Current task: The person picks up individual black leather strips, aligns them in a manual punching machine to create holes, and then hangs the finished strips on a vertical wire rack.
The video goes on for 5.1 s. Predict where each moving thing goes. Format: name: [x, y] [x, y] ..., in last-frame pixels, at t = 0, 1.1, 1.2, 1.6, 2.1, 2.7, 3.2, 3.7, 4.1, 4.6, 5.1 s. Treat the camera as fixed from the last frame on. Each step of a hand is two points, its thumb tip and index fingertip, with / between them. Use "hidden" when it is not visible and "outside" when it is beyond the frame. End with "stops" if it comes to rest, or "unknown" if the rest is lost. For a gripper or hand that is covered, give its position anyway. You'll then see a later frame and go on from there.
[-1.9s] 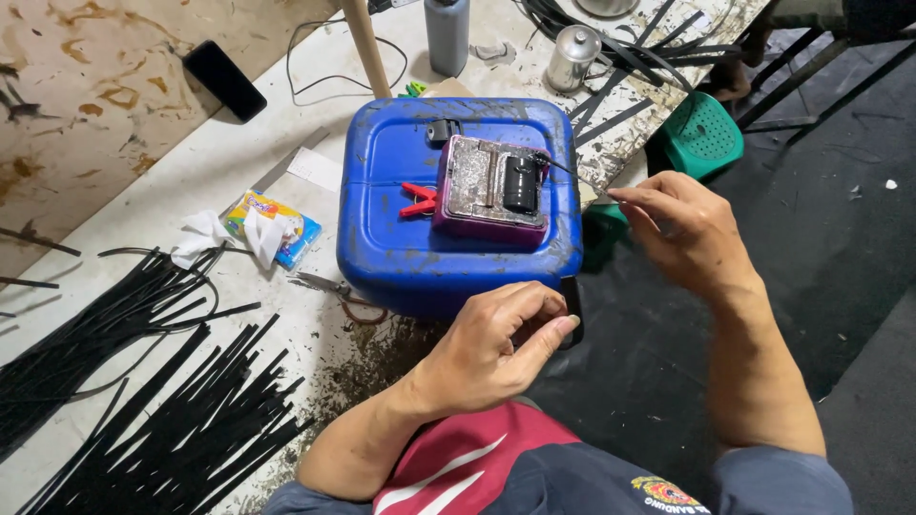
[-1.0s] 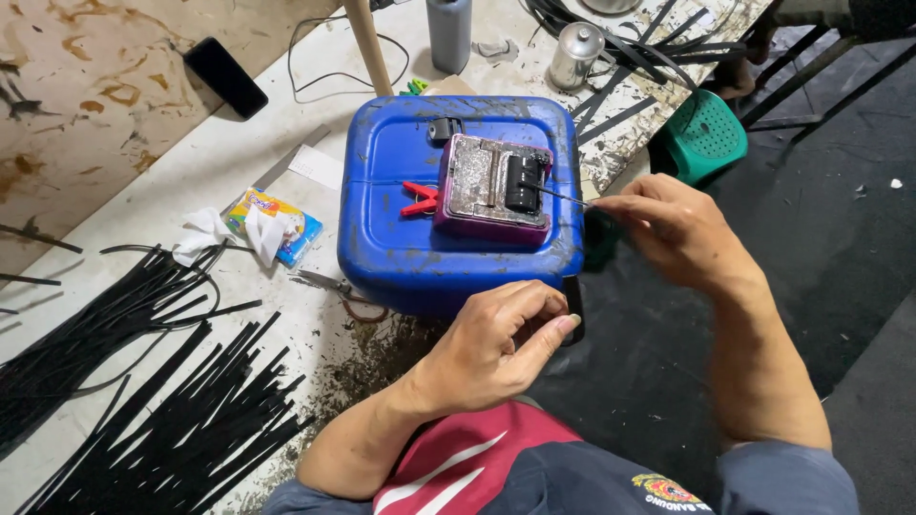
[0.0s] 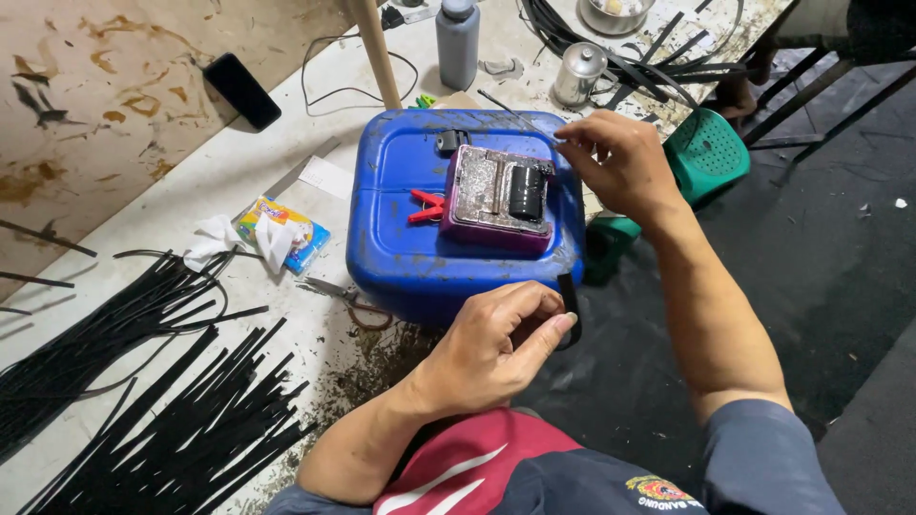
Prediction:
black leather strip: [571, 308] [556, 305] [556, 308] [548, 330] [534, 392] outside outside outside outside outside outside
left hand: [564, 321]/[561, 330] [552, 313]/[548, 328] [550, 310]/[548, 328] [547, 324]/[544, 346] [433, 387]/[437, 394] outside outside outside outside outside outside
right hand: [559, 144]/[556, 139] [579, 166]/[577, 163] [591, 239]/[597, 222] [551, 342]/[586, 345] [567, 391]/[575, 395] [579, 494]/[599, 492] outside outside outside outside outside

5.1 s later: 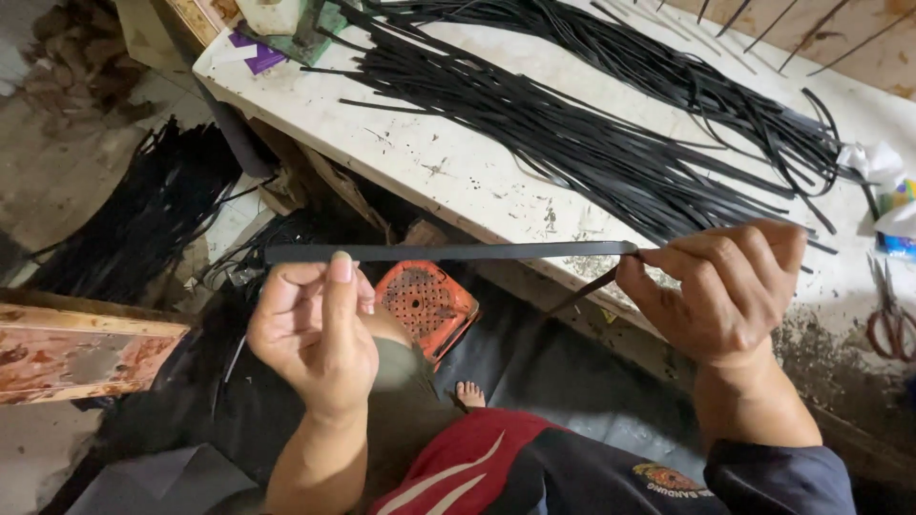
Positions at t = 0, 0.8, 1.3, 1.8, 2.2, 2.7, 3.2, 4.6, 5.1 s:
black leather strip: [572, 249] [557, 129] outside hidden hidden hidden hidden hidden hidden
left hand: [342, 265]/[339, 284] [322, 128]/[316, 146] outside unknown
right hand: [620, 250]/[651, 259] [598, 130]/[640, 154] unknown

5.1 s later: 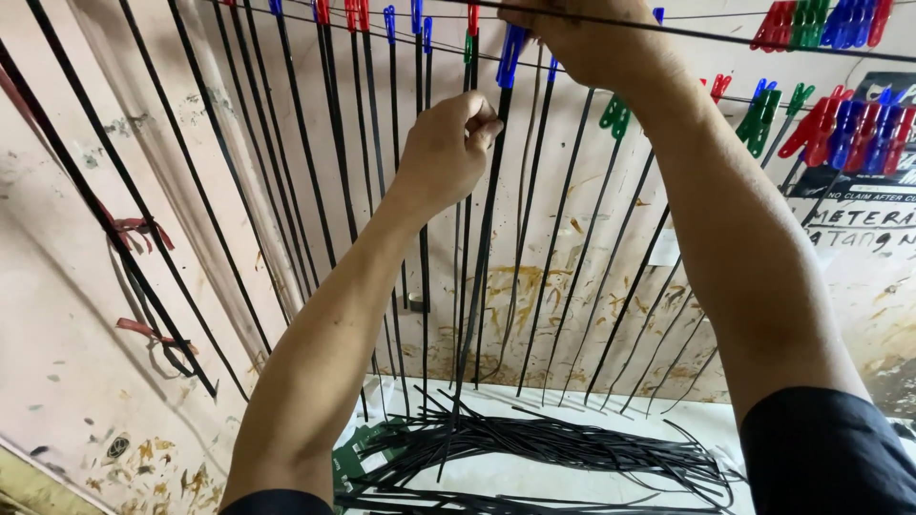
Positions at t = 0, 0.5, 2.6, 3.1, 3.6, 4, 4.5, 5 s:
black leather strip: [474, 283] [485, 304] [242, 251] [226, 240] [239, 279] hidden hidden hidden
left hand: [490, 131]/[497, 138] [492, 128]/[495, 138] [222, 218]/[237, 213] [214, 223]/[225, 220] [280, 279]/[271, 249] [433, 411]/[445, 411] outside outside

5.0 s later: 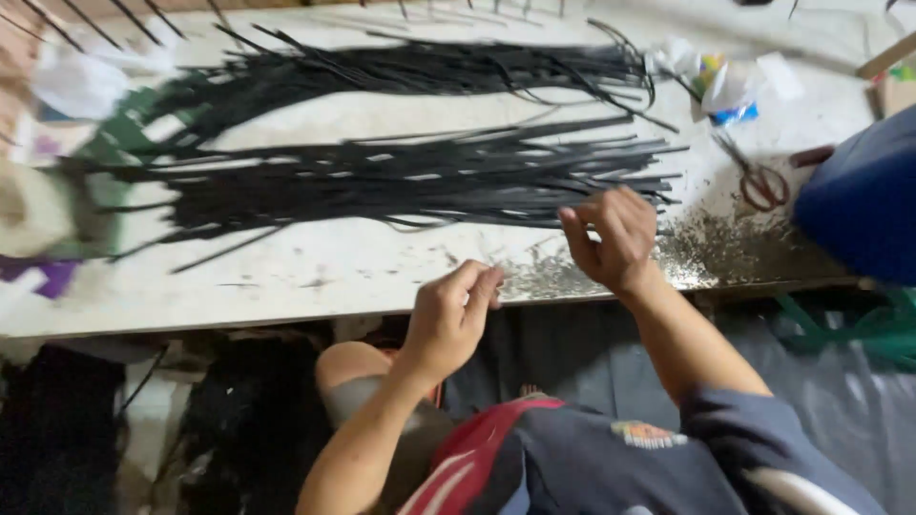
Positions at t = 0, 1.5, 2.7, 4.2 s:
black leather strip: hidden hidden [414, 144] outside
left hand: [497, 281]/[500, 296] [552, 236]/[553, 236] [523, 127]/[524, 119] [899, 97]/[907, 92]
right hand: [562, 218]/[572, 229] [536, 182]/[534, 180] [514, 141]/[516, 137] outside

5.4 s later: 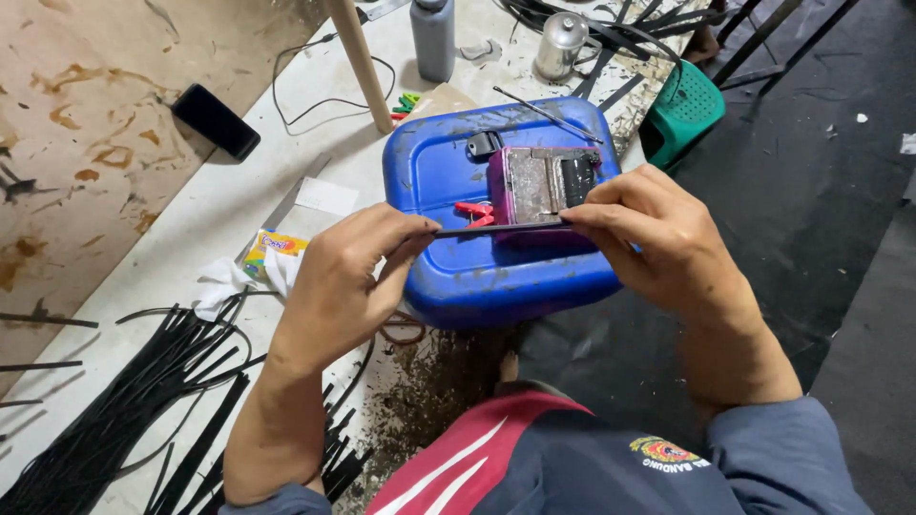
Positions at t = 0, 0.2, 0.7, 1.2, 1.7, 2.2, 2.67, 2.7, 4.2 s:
black leather strip: [494, 229] [517, 211] [540, 187] [534, 188] [553, 189] [578, 187] stops
left hand: [430, 236]/[444, 232] [488, 217]/[496, 205] [512, 188]/[515, 188] [504, 191]/[504, 190] [521, 193]/[526, 188] [549, 193]/[551, 189] stops
right hand: [576, 216]/[569, 219] [575, 195]/[565, 198] [589, 175]/[583, 183] [579, 179]/[575, 187] [599, 183]/[596, 195] [618, 189]/[618, 191] [606, 178]/[601, 191] [611, 178]/[607, 191] [613, 177]/[614, 186]

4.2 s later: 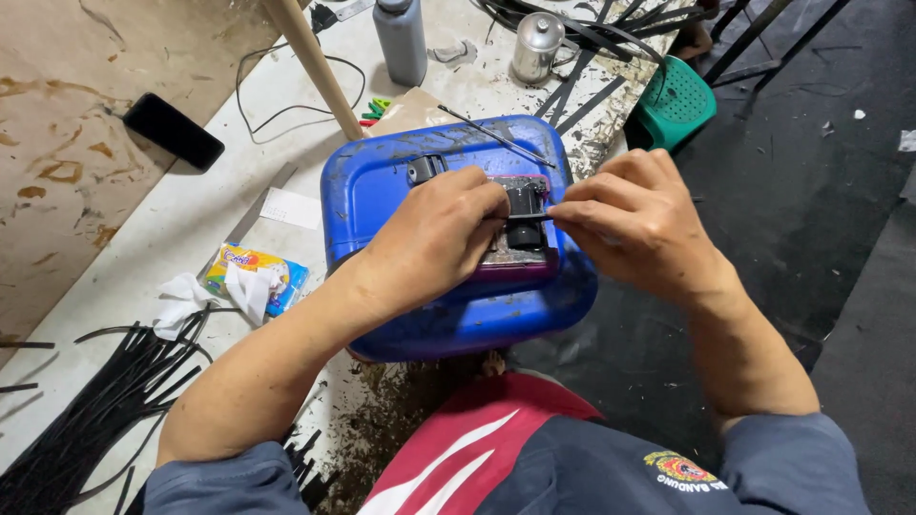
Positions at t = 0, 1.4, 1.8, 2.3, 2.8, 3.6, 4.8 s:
right hand: [559, 208]/[561, 217] [539, 212]/[544, 222] [547, 212]/[551, 218] [567, 215]/[573, 219] [572, 214]/[582, 220] [534, 222]/[534, 212] [531, 221]/[539, 212]

